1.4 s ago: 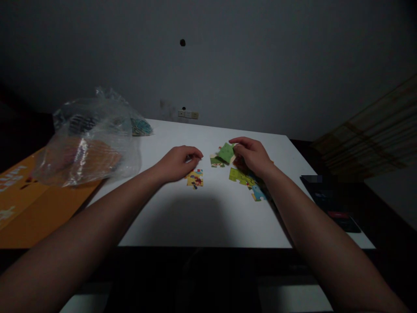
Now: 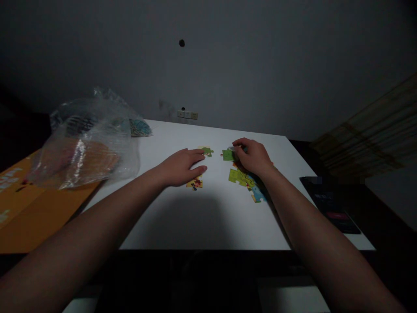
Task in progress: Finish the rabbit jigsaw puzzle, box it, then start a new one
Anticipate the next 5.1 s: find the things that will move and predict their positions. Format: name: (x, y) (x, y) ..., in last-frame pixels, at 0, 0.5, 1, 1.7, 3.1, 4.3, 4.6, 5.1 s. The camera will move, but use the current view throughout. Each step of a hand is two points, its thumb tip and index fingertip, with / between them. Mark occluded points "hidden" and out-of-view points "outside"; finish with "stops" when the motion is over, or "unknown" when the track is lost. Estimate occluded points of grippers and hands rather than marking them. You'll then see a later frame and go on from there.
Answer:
green puzzle piece with cream corner: (228, 155) (224, 157) (215, 162) (217, 165) (212, 167) (213, 168) (214, 163) (216, 159)
left hand: (207, 169)/(207, 164) (202, 164)/(205, 154) (203, 166)/(205, 158) (202, 172)/(204, 162) (198, 162)/(199, 156) (194, 158)/(207, 151) (200, 156)/(207, 147) (202, 159)/(203, 150)
right hand: (236, 148)/(232, 145) (222, 163)/(224, 151) (211, 167)/(215, 161) (211, 171)/(215, 163) (216, 174)/(212, 158) (209, 179)/(208, 153) (210, 173)/(210, 147) (210, 163)/(211, 155)

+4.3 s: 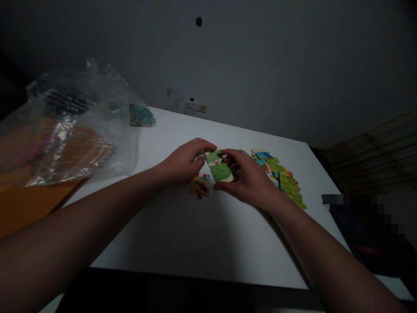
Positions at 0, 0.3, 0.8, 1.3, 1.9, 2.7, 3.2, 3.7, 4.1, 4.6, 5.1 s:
green puzzle piece with cream corner: (222, 172) (224, 167) (228, 163) (221, 172) (222, 174) stops
left hand: (202, 159)/(217, 151) (208, 157)/(218, 148) (211, 160)/(213, 150) (210, 153)/(215, 147) (212, 156)/(218, 149) (212, 158)/(221, 150) stops
right hand: (216, 185)/(218, 154) (218, 178)/(221, 148) (221, 167)/(222, 157) (218, 171)/(219, 176) (218, 173)/(220, 175) (219, 173)/(221, 176) (219, 173)/(219, 175) (218, 173)/(215, 169) stops

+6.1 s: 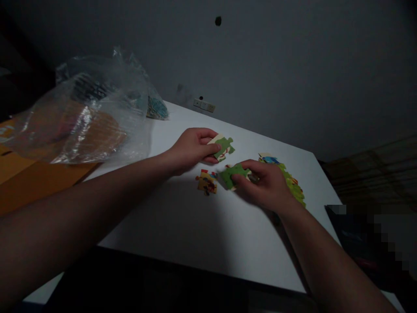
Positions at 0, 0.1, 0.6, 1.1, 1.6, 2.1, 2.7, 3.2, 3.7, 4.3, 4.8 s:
green puzzle piece with cream corner: (233, 177) (228, 181) (227, 180) (226, 180) (249, 163) (244, 166) (236, 172) (241, 161) (286, 163) (278, 193) hidden
green puzzle piece with cream edge and red markings: (222, 147) (225, 150) (228, 154) (228, 154) (219, 155) (223, 162) (222, 158) (217, 148) hidden hidden hidden
left hand: (222, 150)/(222, 144) (225, 153)/(224, 147) (230, 157)/(227, 151) (231, 157)/(224, 153) (223, 158)/(227, 150) (222, 169)/(232, 161) (221, 165)/(230, 158) (219, 147)/(220, 141) (226, 168)/(226, 159) (222, 166)/(222, 161) (218, 167)/(222, 167)
right hand: (233, 176)/(231, 177) (227, 179)/(224, 181) (225, 179)/(220, 179) (225, 179)/(223, 179) (241, 162)/(245, 160) (236, 166)/(240, 162) (232, 175)/(234, 175) (240, 162)/(245, 150) (287, 159)/(282, 149) (273, 209)/(263, 185) (257, 191)/(246, 187)

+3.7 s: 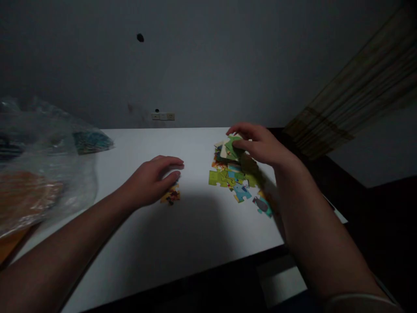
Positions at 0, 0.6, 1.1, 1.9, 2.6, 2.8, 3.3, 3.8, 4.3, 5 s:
green puzzle piece with cream corner: (232, 148) (236, 176) hidden hidden hidden hidden hidden hidden hidden hidden
cream puzzle piece with red and blue stripes: hidden hidden hidden hidden (194, 167) (190, 167) (192, 165) (195, 170) (203, 169) hidden
left hand: (182, 174)/(183, 165) (179, 173)/(181, 168) (176, 176)/(182, 173) (176, 175)/(182, 175) (182, 172)/(184, 172) (181, 169)/(181, 171) (183, 172)/(181, 173) (188, 185)/(190, 184) (180, 177)/(182, 181) (177, 175)/(177, 182)
right hand: (230, 145)/(225, 137) (237, 191)/(222, 174) (220, 181)/(209, 183) (218, 183)/(205, 172) (196, 180)/(197, 186) (193, 180)/(189, 167) (197, 166)/(196, 159) (197, 162)/(197, 158) (206, 156)/(201, 159) (222, 157)/(220, 142)

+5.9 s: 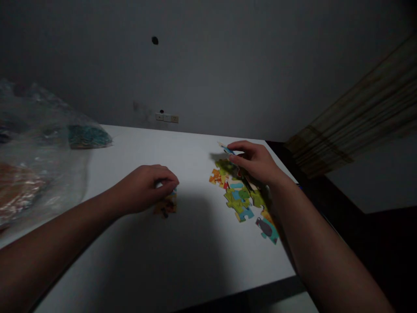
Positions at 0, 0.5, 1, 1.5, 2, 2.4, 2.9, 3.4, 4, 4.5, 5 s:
blue puzzle piece with cream edge: (227, 150) (231, 156) (235, 156) hidden hidden hidden hidden hidden hidden hidden hidden
lime green puzzle piece with dark marking: hidden (223, 166) (223, 166) (223, 166) (223, 166) (221, 164) (224, 162) (233, 157) hidden hidden hidden
left hand: (176, 185)/(176, 189) (176, 185)/(177, 188) (175, 185)/(177, 188) (176, 185)/(177, 189) (176, 185)/(177, 189) (176, 185)/(177, 189) (177, 186)/(177, 190) (176, 186)/(177, 190) (162, 174)/(173, 175) (167, 224)/(178, 184) (169, 215)/(176, 189)
right hand: (227, 158)/(226, 150) (233, 160)/(231, 156) (249, 161)/(249, 155) (234, 165)/(232, 159) (240, 159)/(242, 159) (222, 172)/(215, 158) (225, 165)/(229, 165) (229, 162)/(226, 152) (223, 174)/(216, 164) (223, 169)/(218, 166) (223, 169)/(218, 165)

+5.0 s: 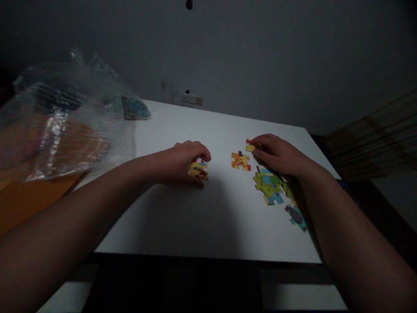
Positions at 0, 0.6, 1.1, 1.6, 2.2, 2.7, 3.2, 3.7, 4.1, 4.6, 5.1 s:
yellow puzzle piece with red and dark markings: (199, 170) (205, 175) (256, 183) (305, 190) (291, 192) (302, 198) stops
lime green puzzle piece with blue patch: hidden hidden hidden hidden hidden hidden (278, 195) (268, 209) (263, 204) (256, 197) (261, 196)
orange and yellow puzzle piece: hidden hidden hidden hidden hidden hidden (322, 202) (295, 191) (276, 183) (254, 178) (249, 174)
left hand: (200, 185)/(206, 164) (207, 185)/(221, 170) (220, 199)/(217, 196) (280, 186)/(272, 166) (240, 192)/(250, 193) (221, 220)/(227, 190) (265, 208)/(258, 177) (265, 209)/(253, 204) (258, 198)/(249, 195) (247, 184)/(239, 195) (240, 178)/(244, 185)
right hand: (254, 152)/(248, 147) (297, 123)/(286, 118) (235, 204)/(224, 201) (324, 202)/(311, 188) (314, 203)/(301, 196) (254, 194)/(258, 172) (298, 186)/(290, 184) (279, 200)/(271, 199) (311, 195)/(276, 186) (263, 197)/(259, 183) (275, 190)/(270, 176)

